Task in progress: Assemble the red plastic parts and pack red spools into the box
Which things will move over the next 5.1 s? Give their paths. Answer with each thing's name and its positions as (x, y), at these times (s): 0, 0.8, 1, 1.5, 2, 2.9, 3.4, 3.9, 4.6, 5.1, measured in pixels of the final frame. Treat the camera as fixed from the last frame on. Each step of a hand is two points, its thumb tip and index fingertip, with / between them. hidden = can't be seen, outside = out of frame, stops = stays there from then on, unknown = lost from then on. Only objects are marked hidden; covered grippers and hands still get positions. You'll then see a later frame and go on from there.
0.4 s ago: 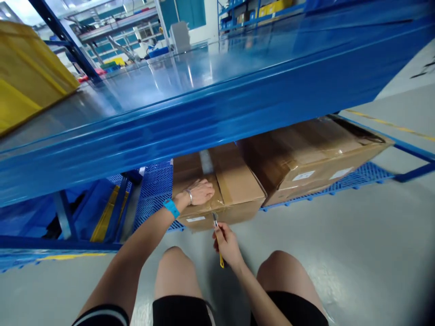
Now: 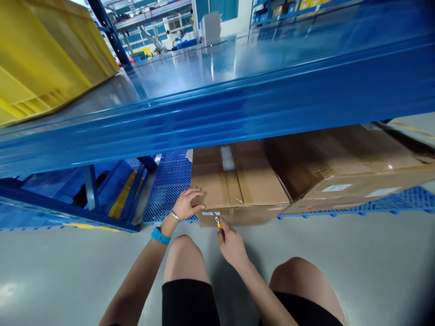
yellow utility knife: (220, 226) (225, 223) (225, 222) (224, 218) (232, 219) (287, 235) (286, 217) (287, 217) (289, 218) (286, 216)
left hand: (204, 207)/(203, 194) (205, 203)/(202, 195) (204, 191)/(205, 187) (214, 207)/(213, 199) (212, 204)/(212, 201) (232, 208)/(235, 195) (182, 201)/(186, 191) (186, 202)/(196, 201) (195, 203)/(195, 199) (203, 200)/(184, 192)
right hand: (221, 231)/(218, 218) (227, 230)/(225, 218) (226, 227)/(223, 215) (226, 223)/(223, 214) (234, 225)/(231, 216) (283, 220)/(283, 217) (282, 204)/(284, 203) unknown

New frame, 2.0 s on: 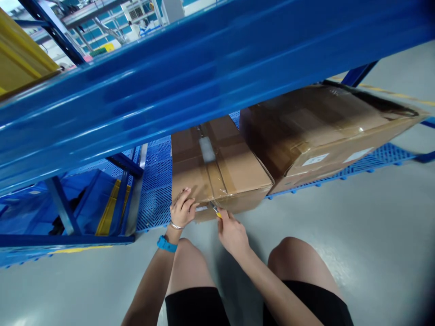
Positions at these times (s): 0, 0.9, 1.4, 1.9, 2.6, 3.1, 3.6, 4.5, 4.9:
yellow utility knife: (218, 214) (274, 218) (271, 200) (272, 200) (273, 201) (271, 199) (270, 194) (273, 190) (271, 190)
left hand: (196, 202)/(195, 200) (216, 203)/(217, 189) (163, 206)/(167, 194) (170, 206)/(182, 202) (180, 204)/(180, 200) (185, 201)/(163, 197) (206, 182)/(193, 165) (219, 185)/(210, 172) (221, 185)/(210, 172)
right hand: (221, 220)/(217, 211) (268, 204)/(268, 201) (265, 188)/(268, 185) unknown

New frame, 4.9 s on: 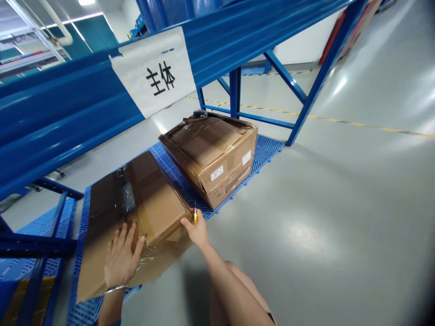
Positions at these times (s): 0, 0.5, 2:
yellow utility knife: (195, 217) (196, 219) (204, 212)
left hand: (141, 238)/(133, 225) (142, 239)/(135, 226) (117, 270)/(102, 262)
right hand: (183, 219)/(190, 211) (184, 219)/(189, 213) (199, 204)/(199, 201)

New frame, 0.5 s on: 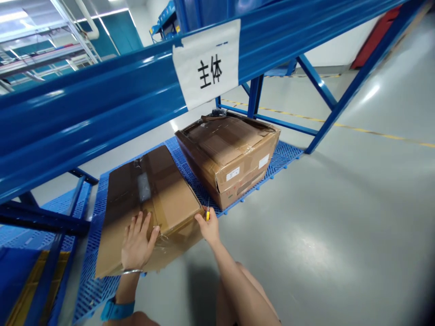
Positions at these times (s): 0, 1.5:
yellow utility knife: (207, 216) (217, 210)
left hand: (155, 228)/(148, 215) (131, 254)/(117, 245)
right hand: (196, 215)/(201, 210) (213, 202)/(212, 198)

